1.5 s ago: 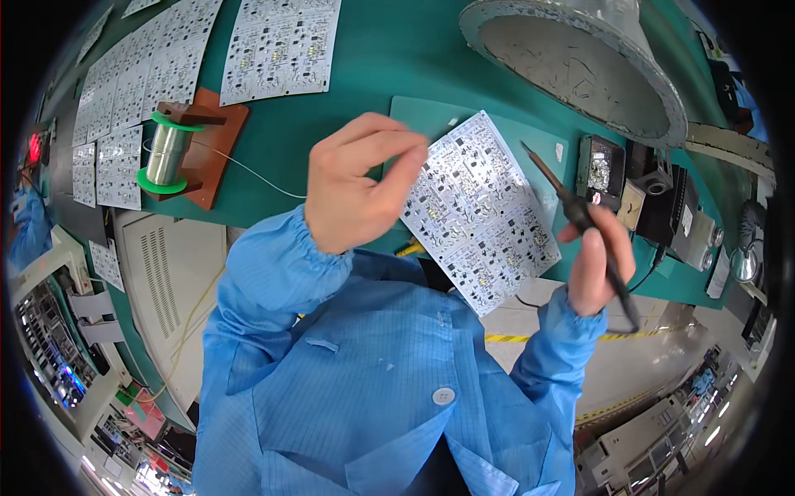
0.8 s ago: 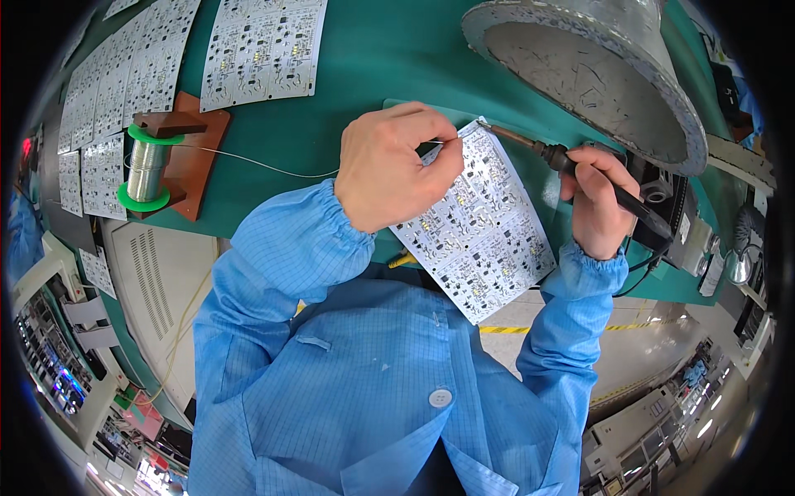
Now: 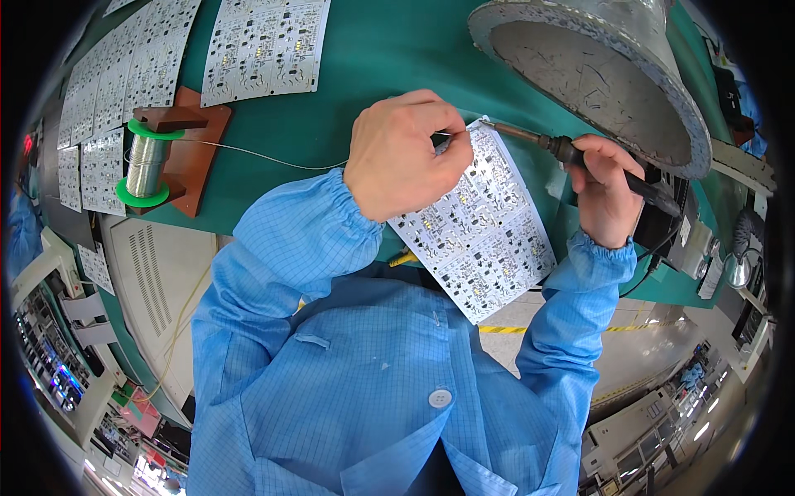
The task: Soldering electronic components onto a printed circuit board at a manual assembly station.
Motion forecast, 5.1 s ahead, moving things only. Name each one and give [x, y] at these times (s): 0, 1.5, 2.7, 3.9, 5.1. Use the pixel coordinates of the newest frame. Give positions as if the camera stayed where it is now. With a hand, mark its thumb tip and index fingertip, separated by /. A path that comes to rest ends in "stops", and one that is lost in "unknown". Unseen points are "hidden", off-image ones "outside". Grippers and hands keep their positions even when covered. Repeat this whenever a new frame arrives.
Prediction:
soldering iron with black handle: [576, 155] [592, 196] [576, 284] [604, 278] [591, 304]
thin silver solder wire: [302, 167] [213, 193] stops
white populated circuit board panel: [475, 223] [473, 228] [477, 240] [523, 315] [482, 300]
left hand: [461, 140]/[455, 138] [494, 156]/[496, 135] [488, 201]/[503, 167] [492, 370]/[515, 392] [429, 303]/[413, 268]
right hand: [598, 154]/[576, 142] [603, 207]/[592, 184] [547, 281]/[585, 265] [565, 280]/[598, 282] [545, 296]/[578, 312]

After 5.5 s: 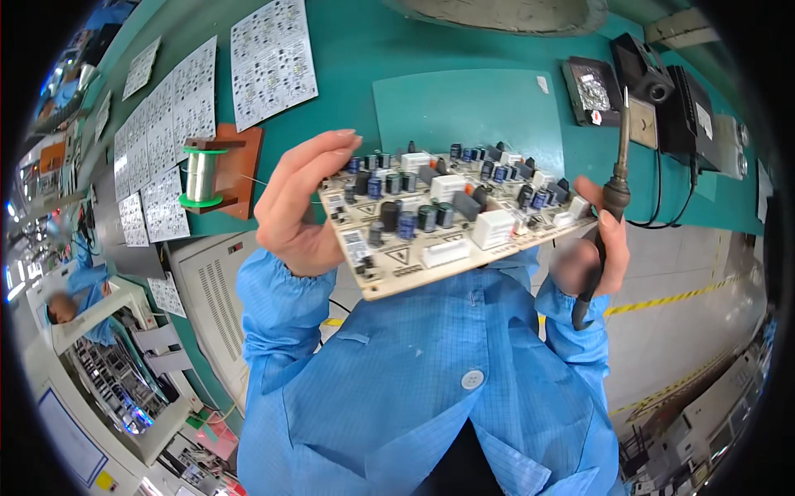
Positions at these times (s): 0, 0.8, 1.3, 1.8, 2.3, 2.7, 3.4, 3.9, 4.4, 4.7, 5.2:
soldering iron with black handle: [615, 205] [591, 207] [571, 193] [599, 175] [599, 176] [588, 169] [570, 184] [585, 173] [585, 165] [579, 164] [595, 211]
white populated circuit board panel: [453, 211] [423, 224] [407, 197] [417, 197] [405, 201] [413, 195] [364, 173] hidden [89, 58] stops
white populated circuit board panel: hidden hidden hidden hidden hidden hidden outside outside outside outside [173, 168]
left hand: [375, 189]/[348, 148] [354, 171]/[330, 133] [380, 171]/[318, 134] [335, 156]/[304, 147] [324, 160]/[302, 140] [325, 160]/[284, 139] [212, 161]/[181, 174] outside/[147, 17] outside outside [77, 259]/[95, 182]
right hand: [584, 257]/[608, 206] [538, 225]/[559, 223] [516, 214]/[537, 210] [529, 209]/[587, 191] [524, 192]/[585, 187] [531, 193]/[559, 168] [542, 177]/[559, 160] [559, 183]/[586, 166] [555, 183]/[576, 164] [556, 182]/[582, 165] [523, 235]/[581, 226]

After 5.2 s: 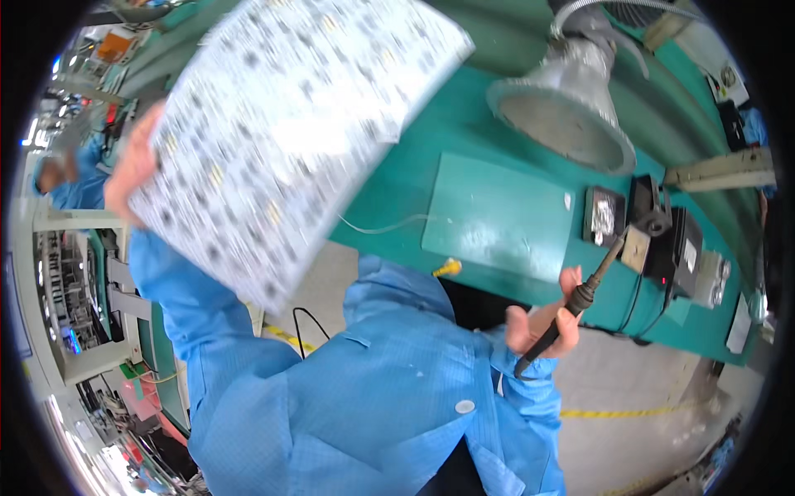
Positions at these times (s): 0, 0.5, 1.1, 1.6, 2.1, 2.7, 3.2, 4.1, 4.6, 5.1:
soldering iron with black handle: [575, 304] [564, 286] [529, 266] [517, 249] [532, 262] [506, 278] [489, 272] [507, 250] [490, 236] [507, 232]
thin silver solder wire: [385, 228] [385, 228] [329, 253] [361, 218] [330, 232] [336, 229] [338, 232] [341, 212] [339, 210] [341, 202]
white populated circuit board panel: [298, 136] [507, 250] [498, 220] [509, 216] [507, 227] [499, 213] stops
left hand: [150, 145]/[203, 94] [450, 185]/[457, 199] [411, 293]/[415, 290] [471, 278]/[473, 275] [433, 240]/[431, 240] [431, 243]/[426, 245] [433, 242]/[429, 243] [439, 210]/[434, 210] [441, 208]/[437, 210] [442, 200]/[439, 198]
right hand: [516, 309]/[562, 311] [535, 297]/[539, 289] [506, 286]/[514, 267] [496, 271]/[506, 261] [507, 278]/[524, 262] [502, 294]/[509, 276] [484, 282]/[491, 273] [503, 263]/[507, 252] [487, 249]/[492, 239] [505, 242]/[508, 234]

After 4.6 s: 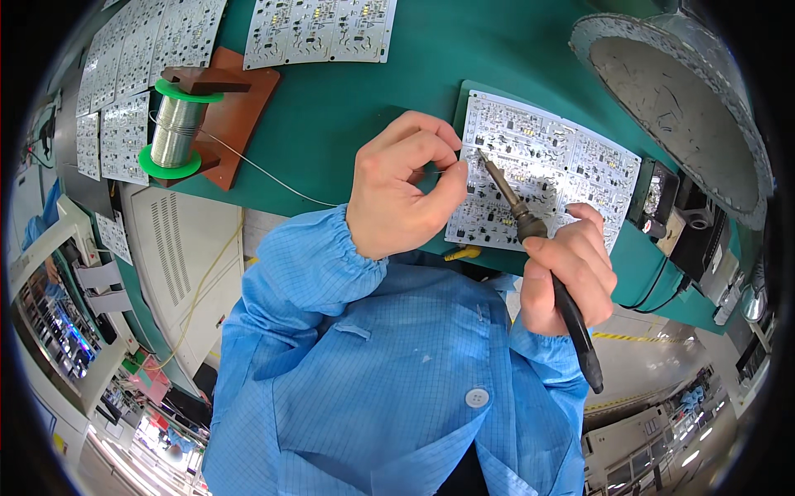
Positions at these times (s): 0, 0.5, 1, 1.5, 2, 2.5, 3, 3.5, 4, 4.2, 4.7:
soldering iron with black handle: [537, 238] [564, 238] [577, 204] [579, 199] [654, 275] [611, 263] [575, 287] [579, 271] [603, 287] [601, 283] [635, 280]
thin silver solder wire: [293, 191] [293, 182] [305, 175] [292, 180] [291, 211] [295, 216] [340, 201] [345, 191] [397, 188] [396, 185] [406, 196]
left hand: [456, 169]/[450, 172] [457, 156]/[454, 155] [472, 158]/[468, 155] [440, 153]/[438, 150] [431, 183]/[431, 183] [439, 183]/[438, 178] [488, 225]/[496, 221] [488, 226]/[502, 224] [522, 233]/[536, 235] [527, 230]/[538, 232] [532, 245]/[546, 249]
right hand: [532, 263]/[538, 241] [561, 258]/[563, 239] [588, 224]/[585, 203] [594, 219]/[589, 200] [641, 292]/[655, 272] [595, 263]/[625, 251] [578, 307]/[576, 289] [590, 290]/[583, 270] [606, 309]/[608, 290] [603, 307]/[605, 287] [626, 300]/[638, 278]

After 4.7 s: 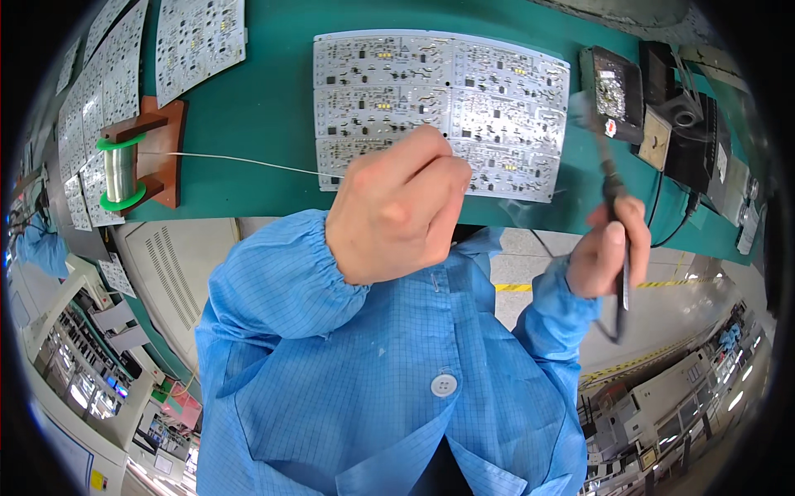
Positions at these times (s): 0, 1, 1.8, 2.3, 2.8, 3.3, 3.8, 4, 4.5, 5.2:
soldering iron with black handle: [614, 198] [615, 179] [578, 183] [559, 171] [576, 168] [584, 144] [585, 145] [625, 177] [613, 183] [605, 205]
thin silver solder wire: [280, 166] [308, 100] [272, 133] [274, 133] [275, 129] [281, 120] [231, 159] [188, 175] [196, 210] [230, 204]
left hand: [451, 182]/[463, 179] [487, 83]/[492, 81] [442, 113]/[441, 113] [443, 112]/[438, 114] [443, 106]/[445, 106] [451, 95]/[458, 94] [381, 106]/[398, 96] [293, 112]/[312, 89] [315, 110]/[311, 100] [370, 160]/[365, 149]
right hand: [607, 226]/[618, 196] [620, 202]/[623, 175] [589, 210]/[591, 183] [568, 190]/[567, 168] [579, 185]/[581, 167] [605, 157]/[591, 136] [611, 165]/[602, 141] [630, 200]/[633, 173] [593, 172]/[617, 150] [596, 239]/[615, 198]

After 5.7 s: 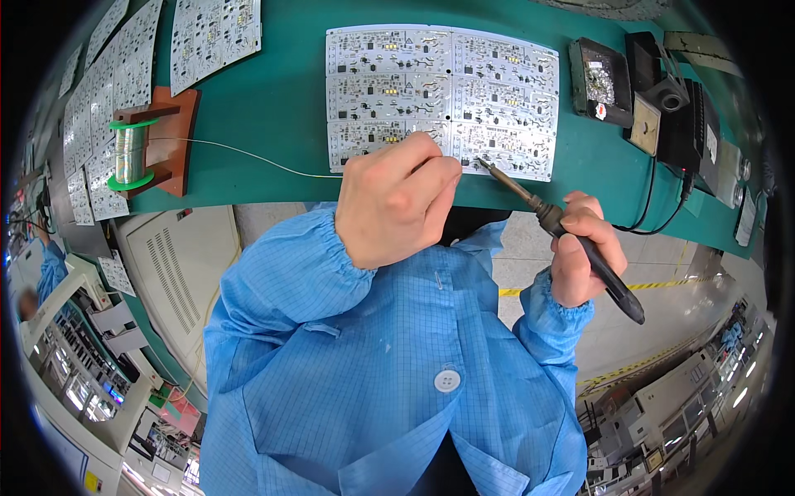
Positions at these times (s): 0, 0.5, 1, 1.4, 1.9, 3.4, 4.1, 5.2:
soldering iron with black handle: [556, 224] [559, 214] [562, 219] [608, 157] [588, 147] [622, 218] [629, 205] [633, 204]
thin silver solder wire: [288, 169] [291, 167] [269, 173] [191, 193] [199, 188] [184, 152] [174, 154] [173, 210]
white populated circuit board panel: [443, 102] [443, 102] [443, 102] [443, 102] [443, 92] [449, 226] [443, 201] [496, 190]
left hand: [444, 175]/[453, 172] [452, 178]/[458, 174] [410, 160]/[425, 153] [291, 105]/[305, 91] [348, 98]/[334, 96] [326, 153]/[316, 92] [306, 146]/[297, 87] [402, 156]/[375, 100]
right hand: [565, 246]/[568, 222] [571, 236]/[570, 211] [574, 243]/[573, 222] [607, 158]/[621, 135] [556, 131]/[591, 109] [577, 255]/[601, 222] [574, 232]/[605, 207] [602, 224]/[619, 197]

